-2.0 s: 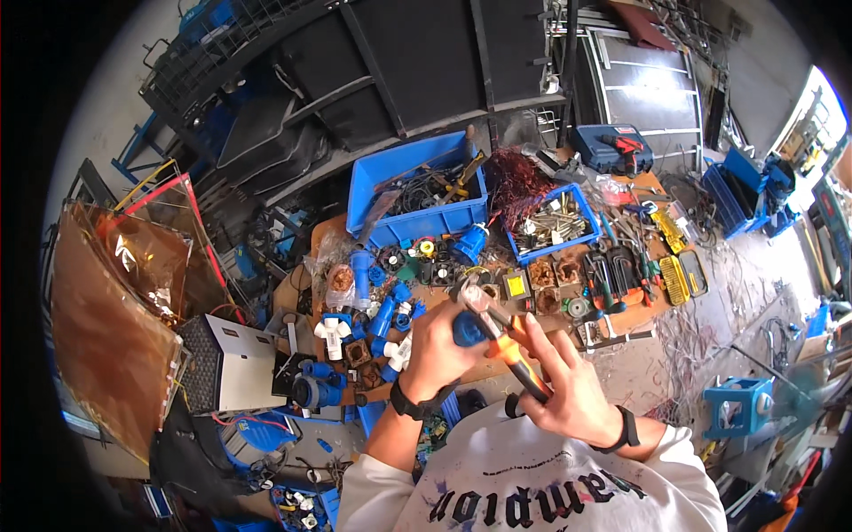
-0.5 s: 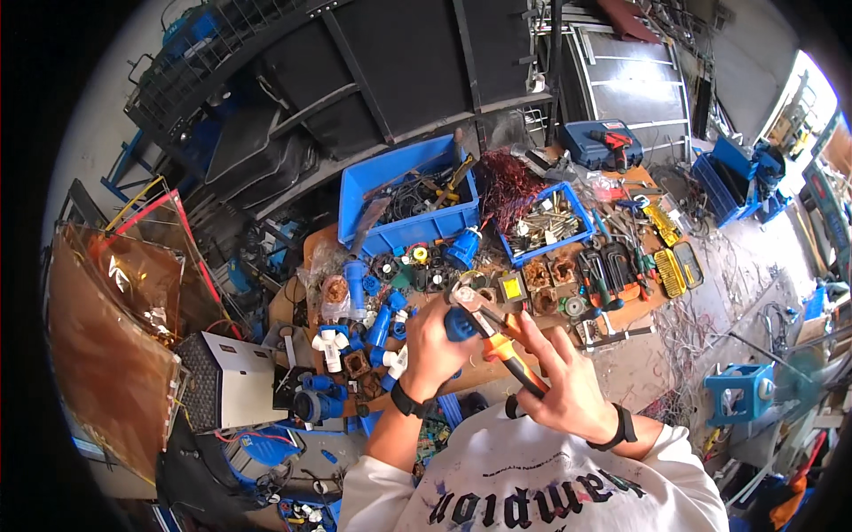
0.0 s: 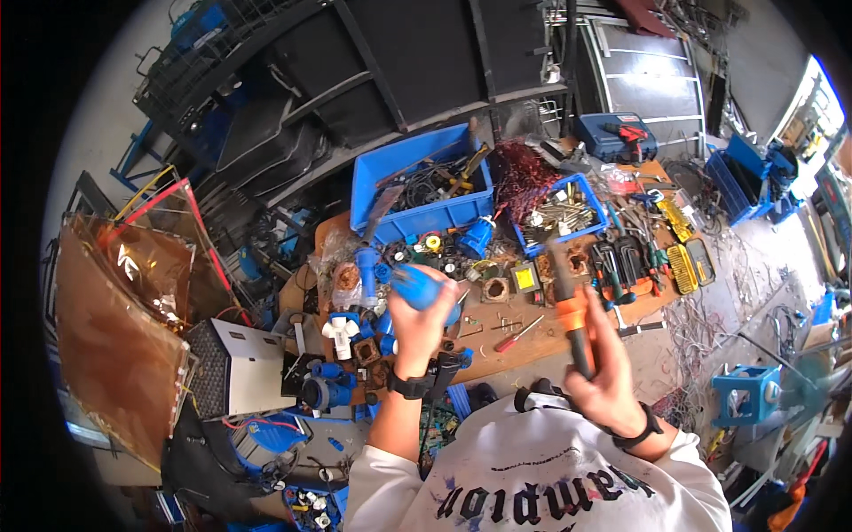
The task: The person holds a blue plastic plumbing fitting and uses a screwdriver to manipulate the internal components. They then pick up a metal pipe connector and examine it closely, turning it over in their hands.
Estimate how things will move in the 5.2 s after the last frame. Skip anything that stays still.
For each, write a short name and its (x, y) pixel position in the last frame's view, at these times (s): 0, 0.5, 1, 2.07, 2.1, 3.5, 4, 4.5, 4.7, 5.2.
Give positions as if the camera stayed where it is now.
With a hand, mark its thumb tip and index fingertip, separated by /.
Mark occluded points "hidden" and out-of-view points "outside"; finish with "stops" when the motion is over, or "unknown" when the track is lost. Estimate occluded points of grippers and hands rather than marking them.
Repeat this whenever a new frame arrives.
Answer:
orange and black pliers: (570, 309) (555, 314) (553, 331) (507, 326) stops
blue plastic plug housing: (415, 286) (388, 297) (358, 321) (353, 376) (352, 376) (444, 310) (460, 309) (461, 311) (436, 303) (403, 302)
white pin connector with cable stub: hidden (421, 313) (384, 331) (381, 387) (380, 387) (493, 357) (506, 360) (501, 357) (491, 350) (528, 308)
left hand: (450, 285)/(436, 280) (362, 265)/(368, 274) (331, 294)/(340, 300) (334, 361)/(337, 365) (334, 361)/(337, 365) (446, 281)/(449, 285) (460, 273)/(463, 283) (456, 270)/(458, 285) (425, 268)/(429, 277) (380, 269)/(386, 280)
right hand: (570, 373)/(588, 288) (565, 376)/(561, 320) (553, 363)/(561, 335) (498, 347)/(521, 331) (498, 346)/(519, 331) (497, 351)/(509, 366) (514, 356)/(519, 379) (508, 350)/(506, 373) (520, 364)/(522, 387) (551, 319)/(553, 347)

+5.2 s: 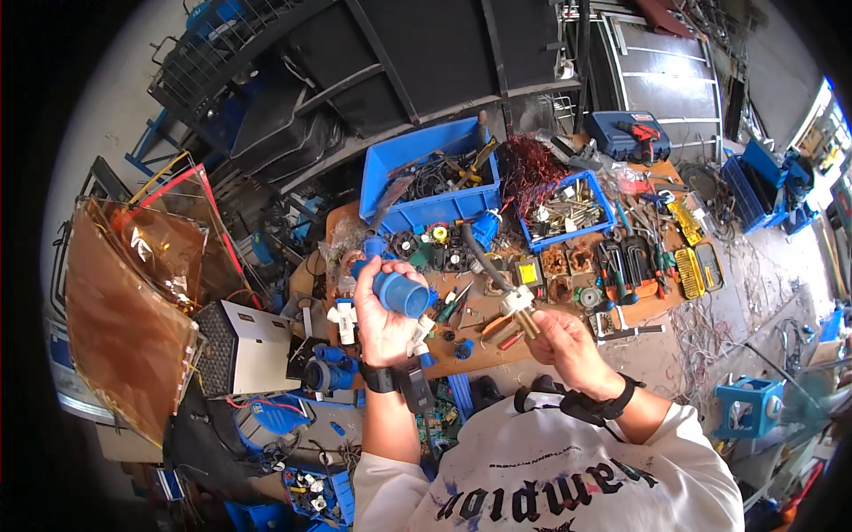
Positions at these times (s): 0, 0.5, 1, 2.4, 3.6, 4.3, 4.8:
blue plastic plug housing: (395, 290) (390, 300) (372, 297) (336, 312) (337, 315) (344, 374) (301, 370)
white pin connector with cable stub: (515, 302) (532, 324) (514, 335) (503, 354) (512, 343) (506, 335) (495, 327)
left hand: (374, 257)/(380, 268) (360, 269)/(377, 276) (346, 266)/(366, 271) (374, 317)/(347, 297) (374, 319)/(345, 294) (345, 369)/(346, 372) (312, 370)/(305, 374)
right hand: (537, 314)/(538, 343) (546, 335)/(549, 361) (524, 349)/(530, 372) (500, 371)/(503, 372) (512, 361)/(508, 365) (512, 349)/(510, 362) (501, 340)/(503, 357)

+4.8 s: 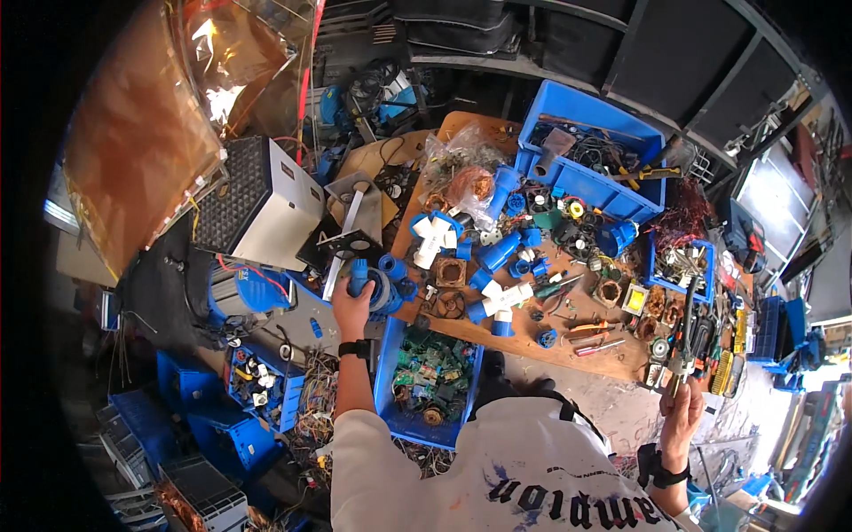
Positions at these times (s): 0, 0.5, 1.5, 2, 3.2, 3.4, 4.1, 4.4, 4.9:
blue plastic plug housing: (358, 277) (483, 276) (457, 434) (451, 440) (496, 234) stops
white pin connector with cable stub: (680, 367) (683, 378) (665, 365) (678, 374) (688, 408) (678, 392) (682, 380) (714, 379) (748, 371)
left hand: (371, 282)/(355, 280) (462, 272)/(478, 254) (439, 431)/(453, 421) (434, 432)/(441, 430) (499, 243)/(484, 228) (540, 281)/(534, 269) (695, 363)/(694, 349) (730, 374)/(730, 356) (761, 381)/(765, 369)
right hand: (687, 383)/(669, 394) (686, 395)/(671, 407) (677, 375)/(674, 389) (692, 388)/(684, 403) (692, 420)/(675, 434) (681, 405)/(666, 413) (679, 389)/(669, 405) (706, 384)/(694, 392) (736, 381)/(746, 361)

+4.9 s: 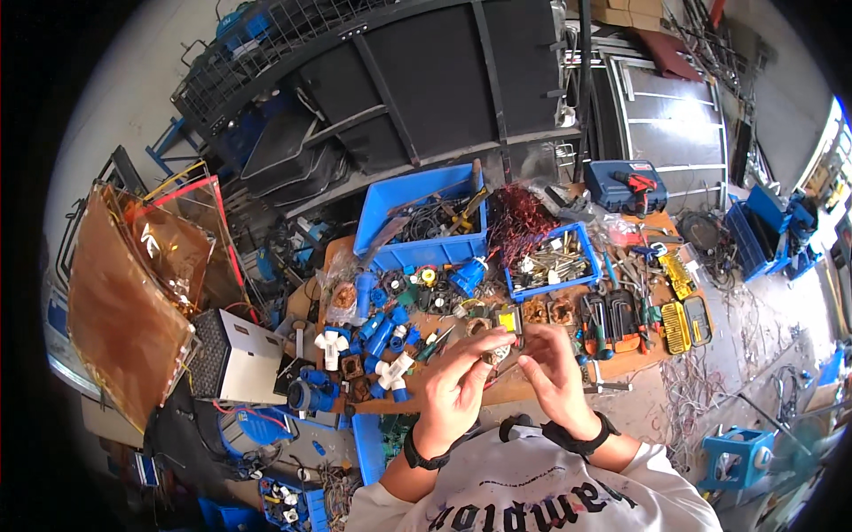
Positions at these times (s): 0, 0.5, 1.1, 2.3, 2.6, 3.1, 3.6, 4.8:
white pin connector with cable stub: (497, 350) (522, 381) (497, 400) (502, 403) (507, 422) (499, 431) (476, 383) (454, 374)
left hand: (493, 356)/(501, 339) (506, 372)/(525, 357) (523, 392)/(521, 366) (537, 398)/(524, 377) (541, 416)/(525, 400) (531, 430)/(516, 415) (448, 370)/(497, 371) (428, 375)/(464, 362)
right hand: (519, 363)/(525, 336) (521, 398)/(520, 369) (537, 381)/(530, 367) (568, 390)/(552, 372) (557, 400)/(543, 383) (530, 365)/(514, 360) (533, 352)/(525, 326) (534, 388)/(528, 385)

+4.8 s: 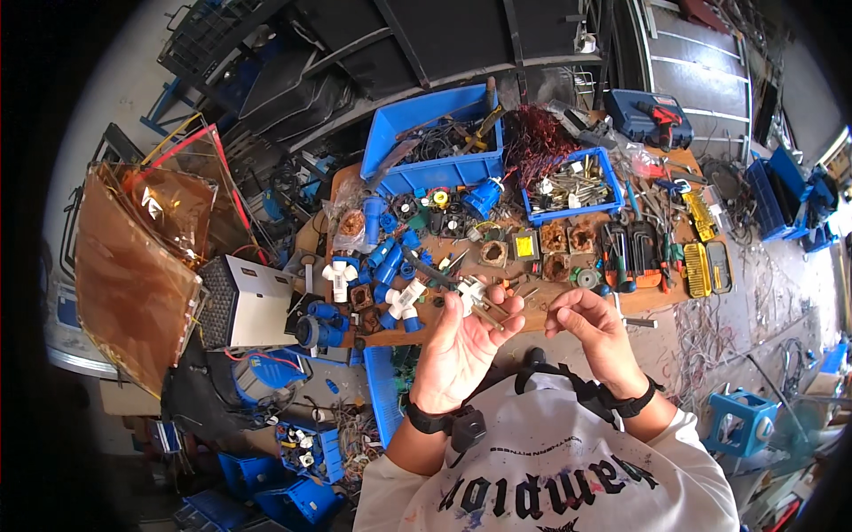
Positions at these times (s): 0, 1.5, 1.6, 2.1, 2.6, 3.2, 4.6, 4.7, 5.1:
white pin connector with cable stub: (470, 293) (500, 314) (500, 313) (494, 314) (482, 315) (407, 316) (356, 305) (358, 306) (381, 309)
left hand: (440, 294)/(482, 278) (520, 333)/(500, 289) (519, 330)/(499, 288) (517, 335)/(493, 289) (507, 333)/(482, 291) (420, 328)/(409, 295) (364, 316)/(361, 290) (364, 316)/(363, 289) (388, 319)/(388, 294)
right hand: (561, 312)/(553, 309) (523, 334)/(525, 317) (523, 334)/(525, 315) (519, 330)/(518, 315) (504, 333)/(504, 317) (432, 324)/(433, 316) (367, 322)/(374, 312) (368, 324)/(377, 313) (388, 328)/(395, 322)

